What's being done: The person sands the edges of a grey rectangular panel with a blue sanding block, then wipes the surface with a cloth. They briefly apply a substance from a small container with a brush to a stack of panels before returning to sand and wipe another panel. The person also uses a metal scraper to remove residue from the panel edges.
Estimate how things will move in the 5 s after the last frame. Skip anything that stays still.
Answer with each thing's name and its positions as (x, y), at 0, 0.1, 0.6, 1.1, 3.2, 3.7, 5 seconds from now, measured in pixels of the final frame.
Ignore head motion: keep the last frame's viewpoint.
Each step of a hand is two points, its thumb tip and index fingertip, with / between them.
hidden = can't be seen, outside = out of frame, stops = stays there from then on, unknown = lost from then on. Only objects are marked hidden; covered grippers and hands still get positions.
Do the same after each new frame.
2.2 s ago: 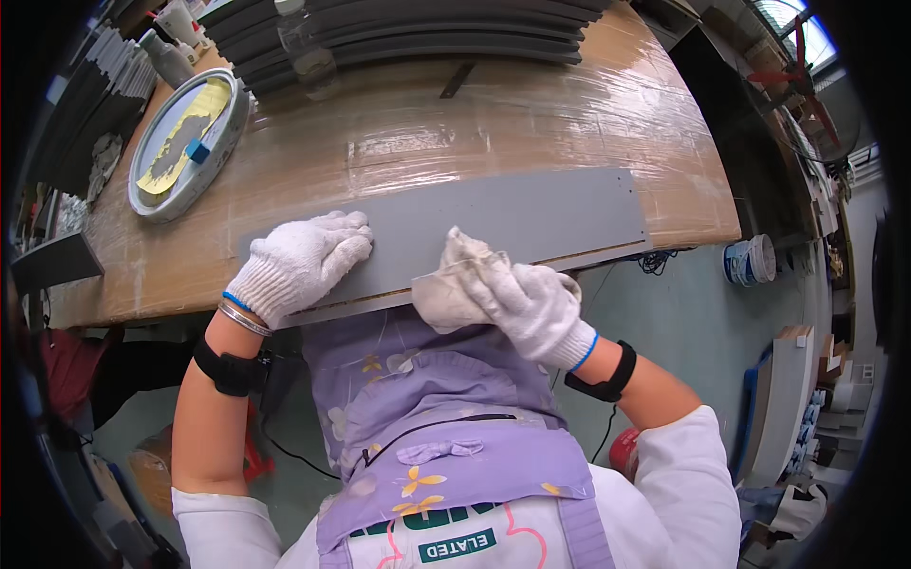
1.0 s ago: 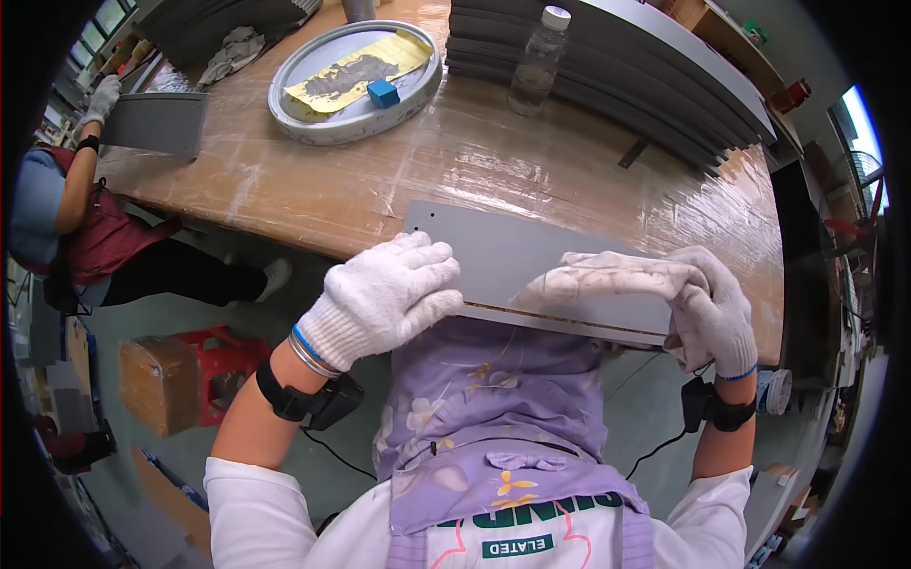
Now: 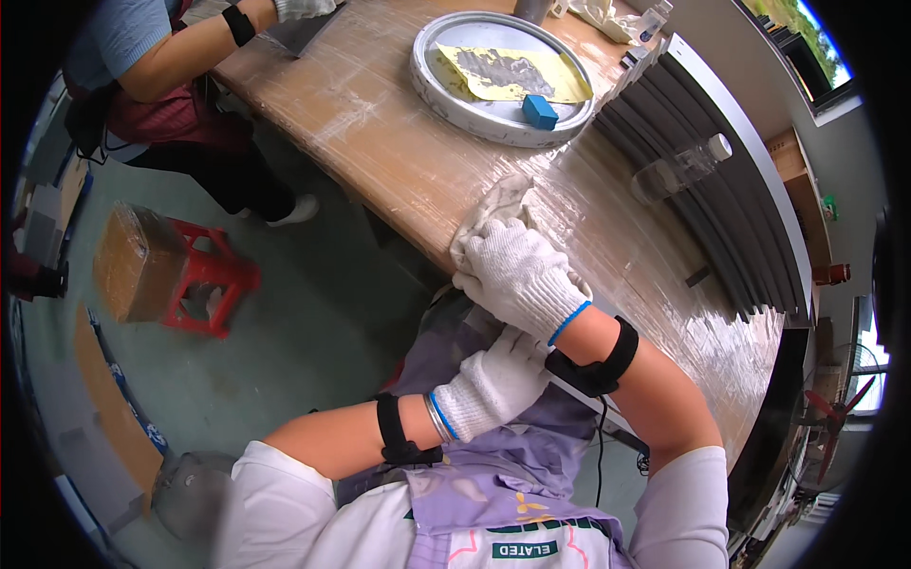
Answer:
grey rectangular panel: (591, 316) (597, 308) (578, 367) (608, 356) (633, 385) (641, 397) (631, 364)
off-white wiping cloth: (498, 220) (493, 226) (529, 258) (700, 286) stops
blue sanding block: (538, 111) (538, 111) (538, 111) (538, 111) (419, 312) (445, 348) (560, 201)
left hand: (540, 376)/(544, 351) (542, 378)/(537, 356) (528, 377)/(553, 351) (455, 284)/(498, 237) (575, 364)/(585, 353) (585, 370)/(574, 366) (581, 400)/(589, 360)
right hand: (465, 281)/(480, 265) (452, 305)/(469, 289) (620, 242)/(587, 221) (751, 302)/(751, 293) (511, 304)/(431, 257) (512, 328)/(435, 321) (581, 186)/(552, 178)

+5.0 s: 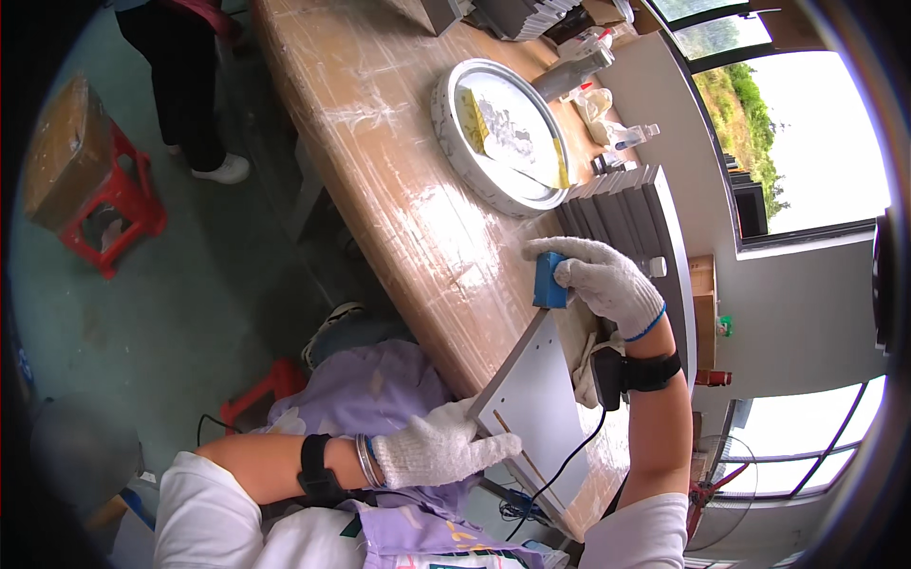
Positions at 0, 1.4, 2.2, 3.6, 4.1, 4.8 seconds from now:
grey rectangular panel: (545, 420) (514, 441) (464, 399) (528, 457) (489, 458) (463, 457)
blue sanding block: (551, 280) (545, 524) (535, 522) (553, 524) (530, 534) (524, 508)
left hand: (518, 445)/(519, 412) (396, 309)/(437, 324) (354, 254)/(402, 259) (390, 393)/(383, 396) (449, 410)/(447, 414) (421, 399)/(424, 403)
right hand: (561, 270)/(531, 252) (547, 528)/(535, 505) (532, 527)/(534, 518) (544, 531)/(548, 523) (528, 541)/(528, 527) (528, 509)/(529, 495)

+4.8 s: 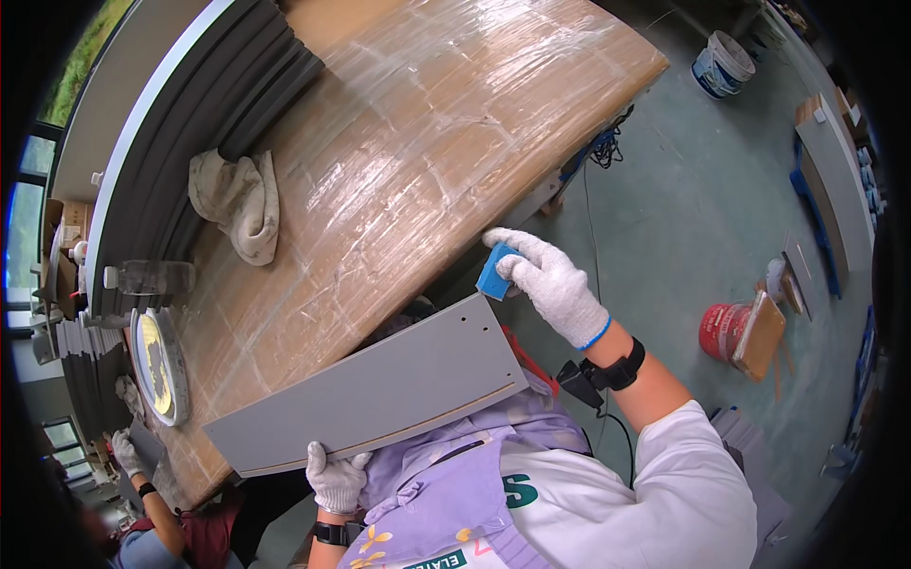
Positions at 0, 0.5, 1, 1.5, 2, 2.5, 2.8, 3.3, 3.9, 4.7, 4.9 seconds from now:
grey rectangular panel: (370, 395) (370, 396) (365, 334) (347, 349) (299, 372) (350, 335) (351, 337) (311, 350) (218, 422) (254, 436) (257, 431)
blue sanding block: (498, 270) (499, 273) (489, 368) (500, 355) (491, 333) (476, 300) (328, 285) (258, 392) (246, 483) (208, 430) (211, 419)
left hand: (308, 442)/(325, 422) (308, 443)/(323, 423) (340, 406)/(355, 386) (256, 460)/(225, 454) (227, 470)/(223, 446) (240, 433)/(251, 411) (240, 441)/(258, 417) (246, 444)/(265, 399) (245, 448)/(226, 429) (247, 457)/(254, 407) (253, 459)/(259, 408)
right hand: (504, 260)/(489, 239) (503, 264)/(492, 246) (492, 353)/(475, 350) (510, 327)/(497, 356) (495, 316)/(447, 282) (491, 301)/(467, 255) (325, 298)/(322, 267) (237, 384)/(246, 371) (255, 479)/(233, 482) (211, 423)/(198, 433) (214, 413)/(200, 420)

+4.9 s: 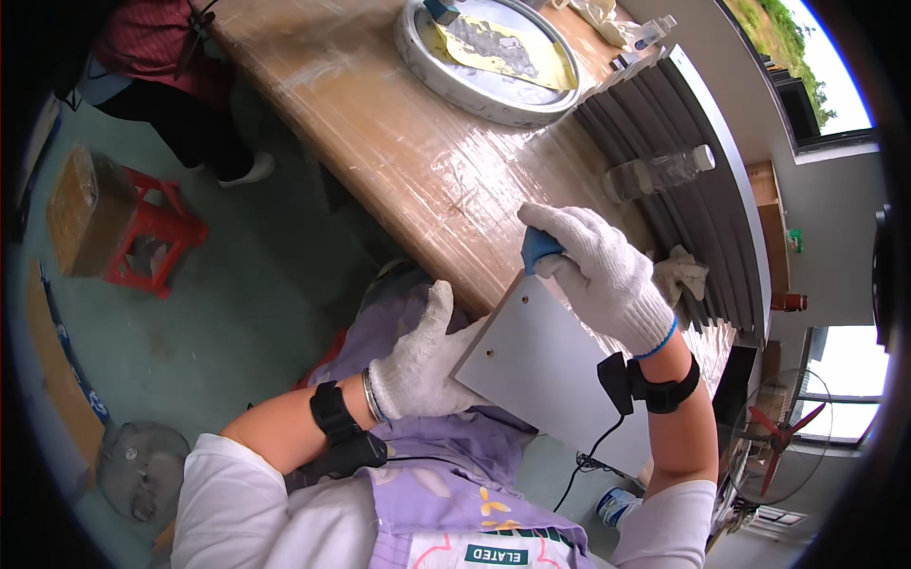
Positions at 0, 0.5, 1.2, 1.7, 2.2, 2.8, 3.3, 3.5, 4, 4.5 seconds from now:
grey rectangular panel: (572, 377) (551, 384) (548, 393) (559, 404) (557, 407) (535, 392) (527, 375) (525, 375) (523, 371) (520, 366)
blue sanding block: (539, 249) (531, 269) (503, 275) (631, 382) (646, 395) (666, 413) (674, 424) (664, 427) (659, 433) (640, 472)
left hand: (432, 272)/(529, 314) (475, 343)/(466, 351) (474, 341)/(461, 352) (460, 334)/(462, 330) (453, 328)/(459, 327) (421, 304)/(427, 306) (412, 290)/(421, 288) (415, 289)/(425, 288) (415, 285)/(424, 283) (410, 276)/(419, 276)
right hand: (554, 265)/(533, 215) (535, 279)/(535, 235) (504, 288)/(510, 257) (622, 383)/(638, 358) (645, 399)/(655, 379) (664, 417)/(671, 402) (672, 425)/(680, 414) (667, 430)/(673, 421) (662, 436)/(669, 429) (643, 473)/(650, 467)

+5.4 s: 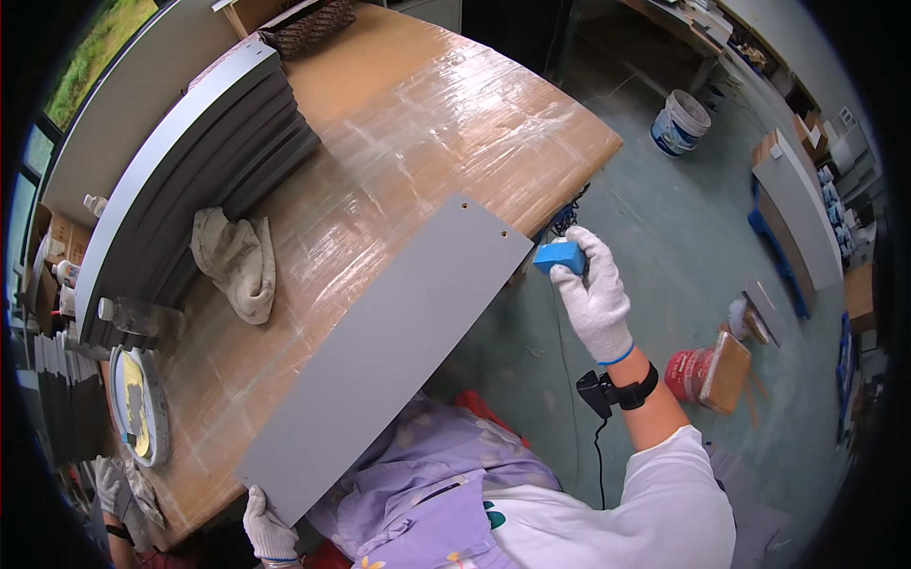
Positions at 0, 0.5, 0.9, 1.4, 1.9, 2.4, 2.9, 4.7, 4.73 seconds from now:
grey rectangular panel: (382, 347) (380, 346) (384, 346) (391, 354) (362, 383) (335, 404) (310, 431) (324, 415) (319, 416)
blue sanding block: (558, 257) (557, 248) (539, 261) (493, 323) (433, 389) (387, 441) (321, 505) (399, 356) (387, 364)
left hand: (251, 489)/(259, 474) (250, 488)/(258, 474) (254, 483)/(260, 472) (257, 482)/(260, 472) (257, 485)/(262, 479) (258, 491)/(267, 483) (260, 490)/(275, 479) stops
right hand: (553, 268)/(571, 233) (549, 253)/(570, 226) (532, 273)/(554, 243) (487, 336)/(502, 309) (446, 391)/(434, 375) (413, 432)/(378, 432) (356, 495)/(313, 497) (407, 343)/(402, 319) (397, 350)/(393, 326)

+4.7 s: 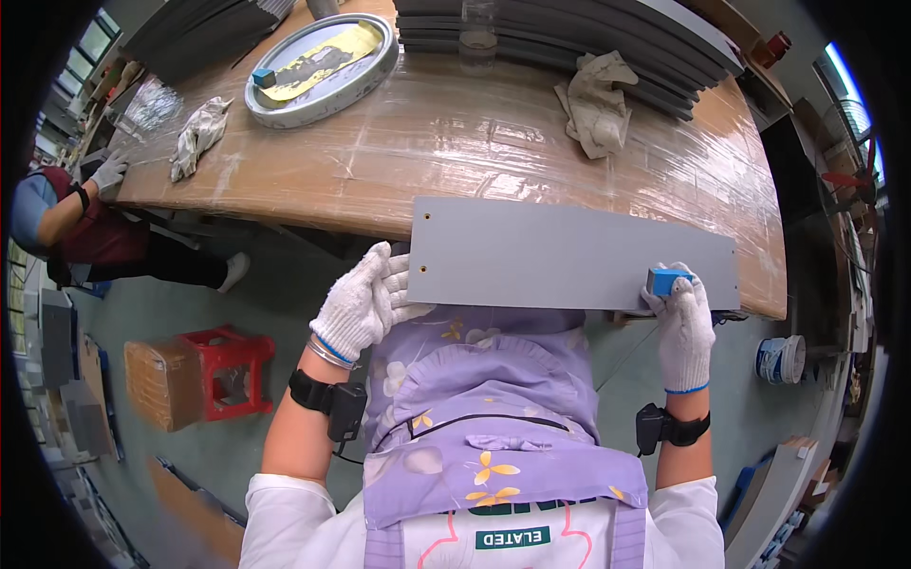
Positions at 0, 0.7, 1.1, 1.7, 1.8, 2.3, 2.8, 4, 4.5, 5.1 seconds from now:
grey rectangular panel: (581, 257) (578, 253) (552, 256) (576, 267) (580, 272) (618, 255) (646, 274) (773, 378) (737, 392) (785, 336)
blue sanding block: (668, 282) (482, 262) (411, 96) (338, 73) stops
left hand: (376, 242)/(417, 257) (393, 255)/(429, 259) (410, 259)/(444, 261) (418, 259)/(446, 265) (413, 254)/(434, 257) (411, 219)/(428, 213) (444, 285)/(492, 266) (764, 315)/(756, 317) (728, 276)/(725, 275) (655, 254)/(653, 242)
right hand: (684, 282)/(675, 266) (492, 255)/(486, 234) (415, 109)/(423, 84) (348, 119)/(359, 83) (415, 187)/(410, 172) (643, 307)/(613, 301) (687, 328)/(660, 299) (768, 388)/(752, 354) (696, 511)/(699, 481) (748, 470)/(747, 466)

